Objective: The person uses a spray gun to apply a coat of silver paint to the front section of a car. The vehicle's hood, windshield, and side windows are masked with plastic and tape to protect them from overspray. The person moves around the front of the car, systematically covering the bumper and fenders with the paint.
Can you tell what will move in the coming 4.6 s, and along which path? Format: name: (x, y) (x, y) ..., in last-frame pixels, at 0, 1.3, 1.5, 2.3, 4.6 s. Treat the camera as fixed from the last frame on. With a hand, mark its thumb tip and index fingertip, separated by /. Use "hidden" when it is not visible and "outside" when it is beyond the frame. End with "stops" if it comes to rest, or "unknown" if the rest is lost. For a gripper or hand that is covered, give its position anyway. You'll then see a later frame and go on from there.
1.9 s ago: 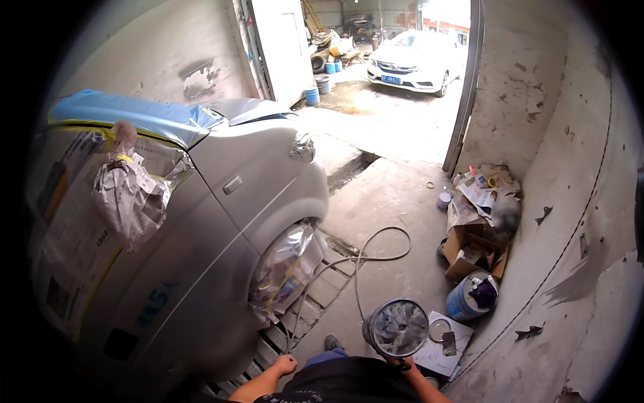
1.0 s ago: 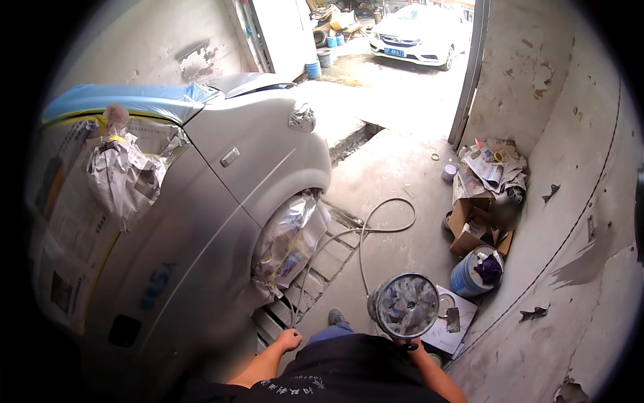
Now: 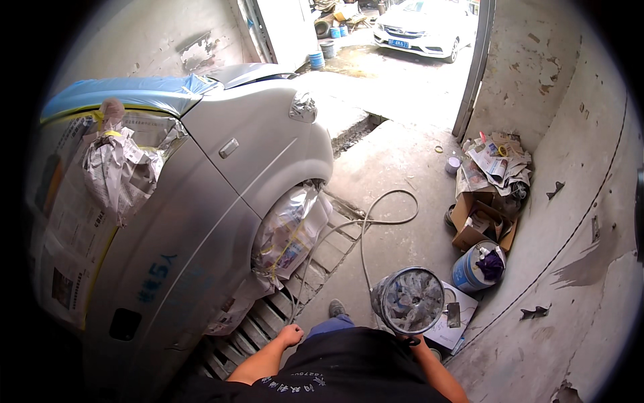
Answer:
paint spray gun with black cup: hidden (408, 294) (410, 292) (405, 294) (406, 279)
left hand: (302, 332)/(300, 333) (308, 328)/(305, 329) (306, 327)/(304, 328) (305, 330)/(302, 330) (318, 297)/(316, 299)

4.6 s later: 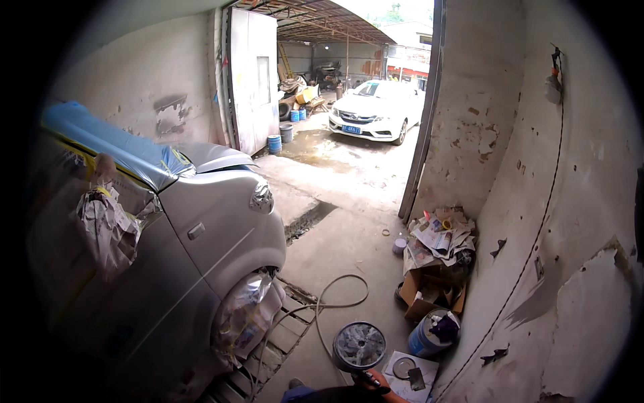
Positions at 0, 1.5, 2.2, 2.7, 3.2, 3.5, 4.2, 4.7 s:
paint spray gun with black cup: (359, 351) (327, 249) (372, 243) (384, 237) (379, 221) (376, 200) (355, 172) (344, 160)
left hand: (278, 372)/(276, 374) (291, 248)/(291, 252) (333, 244)/(333, 248) (308, 334)/(309, 338) (318, 379)/(321, 383) (293, 358)/(295, 359) (313, 350)/(311, 351) (331, 345)/(331, 350)
right hand: (355, 380)/(354, 371) (343, 269)/(341, 265) (378, 268)/(374, 264) (384, 258)/(384, 259) (377, 245)/(373, 244) (372, 224)/(366, 220) (363, 191)/(362, 194) (354, 178)/(349, 180)

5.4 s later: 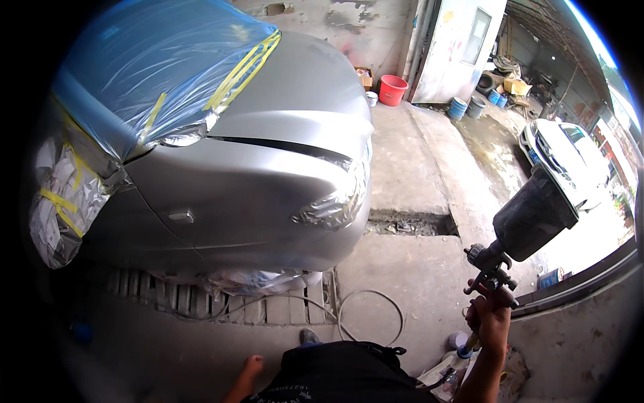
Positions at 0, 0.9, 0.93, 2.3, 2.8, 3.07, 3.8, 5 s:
paint spray gun with black cup: (515, 237) (493, 128) (491, 128) (481, 121) (464, 125) (463, 133) (456, 140) (456, 153)
left hand: (263, 359)/(262, 358) (295, 345)/(296, 346) (303, 347)/(304, 349) (322, 353)/(325, 354) (358, 359)/(360, 360) (360, 354)/(361, 356) (359, 351)/(360, 352) (356, 350)/(356, 351)
right hand: (483, 297)/(482, 284) (497, 188)/(486, 182) (497, 186)/(486, 181) (492, 172)/(488, 174) (486, 168)/(468, 168) (479, 174)/(475, 179) (472, 184)/(460, 183) (464, 190)/(454, 191)

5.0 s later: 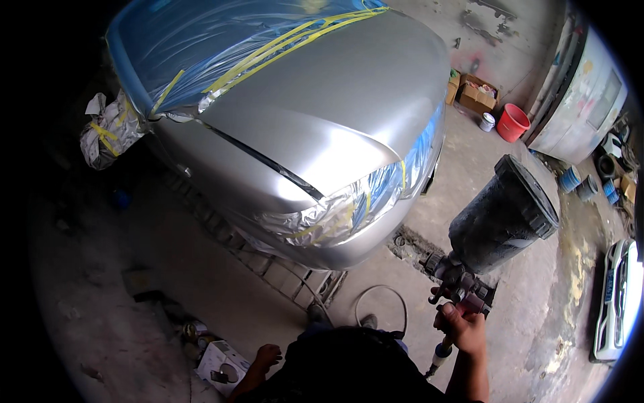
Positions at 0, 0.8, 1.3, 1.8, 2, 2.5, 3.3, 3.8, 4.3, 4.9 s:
paint spray gun with black cup: (481, 247) (458, 262) (447, 261) (451, 259) (453, 258) (454, 255) (455, 256) (456, 257) (462, 253) (478, 249)
right hand: (446, 305)/(441, 294) (424, 315)/(422, 302) (416, 316)/(415, 303) (418, 315)/(416, 304) (419, 316)/(417, 303) (419, 313)/(418, 299) (419, 316)/(418, 302) (419, 317)/(418, 302) (423, 315)/(421, 300) (436, 313)/(430, 301)

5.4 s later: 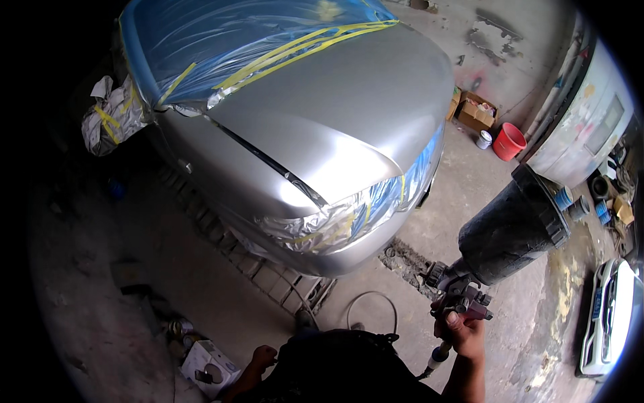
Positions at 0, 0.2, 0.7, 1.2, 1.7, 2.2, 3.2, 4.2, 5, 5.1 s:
paint spray gun with black cup: (490, 252) (515, 245) (497, 248) (513, 238) (530, 233) (509, 208) (507, 154) (472, 136) (398, 78) (381, 72)
right hand: (452, 314)/(441, 305) (473, 299)/(463, 294) (455, 313)/(445, 303) (477, 296)/(463, 290) (497, 281)/(486, 280) (473, 290)/(455, 283) (483, 245)/(470, 241) (435, 261)/(431, 240) (387, 209)/(387, 197) (371, 202)/(375, 188)

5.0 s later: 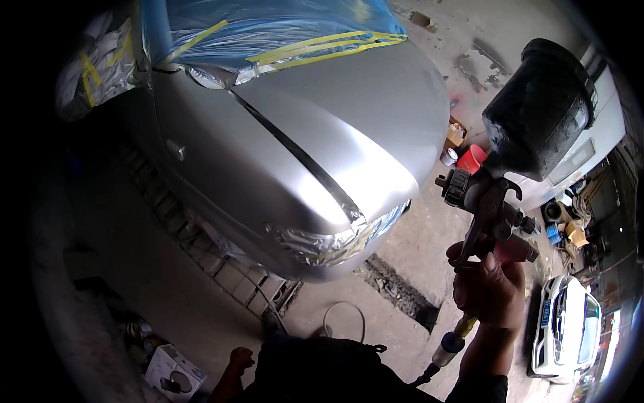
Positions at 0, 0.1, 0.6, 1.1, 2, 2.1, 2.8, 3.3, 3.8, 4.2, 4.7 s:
paint spray gun with black cup: (515, 156) (513, 150) (526, 261) (503, 259) (479, 284) (485, 282) (492, 278) (492, 296) (485, 293) (501, 269) (497, 232)
left hand: (254, 358)/(249, 357) (252, 362)/(247, 360) (254, 354)/(251, 355) (257, 357)/(255, 357) (265, 371)/(261, 372) (266, 370)/(262, 372) (253, 362)/(252, 364) (243, 358)/(243, 359) (245, 362)/(244, 362) (250, 368)/(250, 369) (241, 355)/(241, 359)
right hand: (493, 254)/(475, 239) (491, 251)/(473, 233) (502, 313)/(492, 307) (484, 314)/(464, 306) (458, 318)/(446, 311) (461, 317)/(448, 309) (464, 324)/(448, 322) (454, 340)/(438, 334) (445, 352)/(425, 336) (471, 322)/(458, 314) (475, 303)/(457, 296)

